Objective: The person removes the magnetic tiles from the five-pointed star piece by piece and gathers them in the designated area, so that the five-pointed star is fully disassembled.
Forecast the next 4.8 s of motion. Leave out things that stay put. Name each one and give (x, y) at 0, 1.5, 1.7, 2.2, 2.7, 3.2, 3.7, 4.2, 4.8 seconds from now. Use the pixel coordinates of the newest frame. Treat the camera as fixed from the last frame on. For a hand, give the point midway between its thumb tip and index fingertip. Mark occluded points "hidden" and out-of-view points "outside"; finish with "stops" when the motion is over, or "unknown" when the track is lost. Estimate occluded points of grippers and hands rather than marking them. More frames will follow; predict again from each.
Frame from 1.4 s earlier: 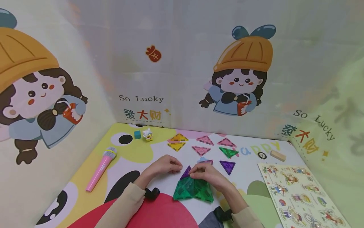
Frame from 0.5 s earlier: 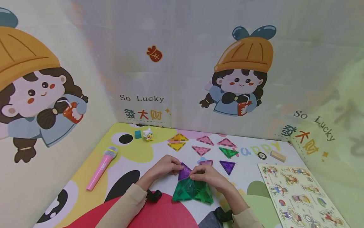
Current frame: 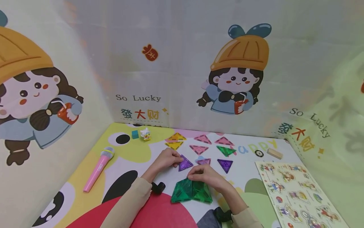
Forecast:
green triangular magnetic tile: (183, 185) (184, 185) (184, 184) (184, 183) (184, 183) (183, 183) (182, 182) (162, 166) (154, 153)
left hand: (182, 162) (185, 187) (186, 187) (184, 187) (183, 187) (183, 187) (181, 184) (164, 165) (153, 155)

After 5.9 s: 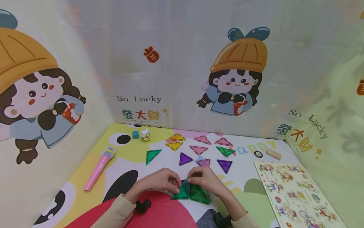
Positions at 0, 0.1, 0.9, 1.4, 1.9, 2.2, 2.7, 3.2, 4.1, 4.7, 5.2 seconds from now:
green triangular magnetic tile: (182, 193) (182, 193) (176, 181) (165, 164) (163, 162) stops
purple triangular magnetic tile: (183, 182) (183, 182) (183, 182) (183, 182) (183, 182) (183, 182) (187, 189) (187, 188) (188, 178) (190, 176) (192, 173)
green triangular magnetic tile: (201, 189) (201, 189) (201, 189) (201, 189) (201, 189) (201, 189) (201, 189) (203, 190) (206, 194) (207, 195) (206, 199)
green triangular magnetic tile: (199, 196) (199, 196) (199, 196) (199, 196) (199, 196) (199, 196) (199, 196) (201, 196) (202, 203) stops
left hand: (179, 192) (180, 193) (174, 182) (163, 165) (159, 160) (160, 160) (184, 182) (185, 186) (185, 178) (185, 175) (200, 195)

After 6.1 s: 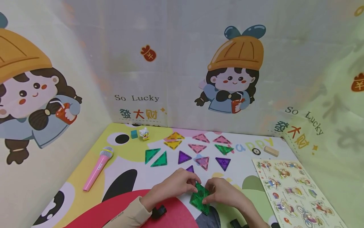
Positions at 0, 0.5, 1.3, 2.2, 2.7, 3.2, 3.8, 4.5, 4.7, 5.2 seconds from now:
green triangular magnetic tile: (203, 196) (204, 198) (201, 202) (235, 171) (243, 172) (243, 177) stops
green triangular magnetic tile: (197, 202) (196, 203) (193, 204) (196, 205) (197, 204) (199, 203) (197, 201) (223, 216) stops
green triangular magnetic tile: (199, 188) (198, 189) (196, 191) (196, 194) (198, 193) (198, 193) (196, 192) (196, 195) stops
left hand: (199, 191) (198, 192) (195, 193) stops
right hand: (204, 200) (203, 201) (200, 201) (233, 168) (245, 170) (229, 178) (205, 205) (215, 203) (217, 205) (221, 219)

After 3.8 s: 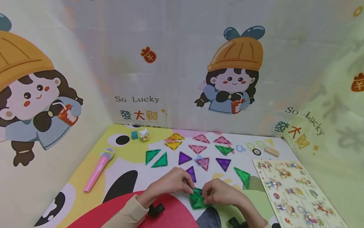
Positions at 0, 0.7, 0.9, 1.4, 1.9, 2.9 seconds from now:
green triangular magnetic tile: (198, 202) (224, 216) (224, 216) (222, 217) (226, 194) (236, 183)
right hand: (205, 206) (215, 203) (217, 205) (222, 220) (228, 202) unknown

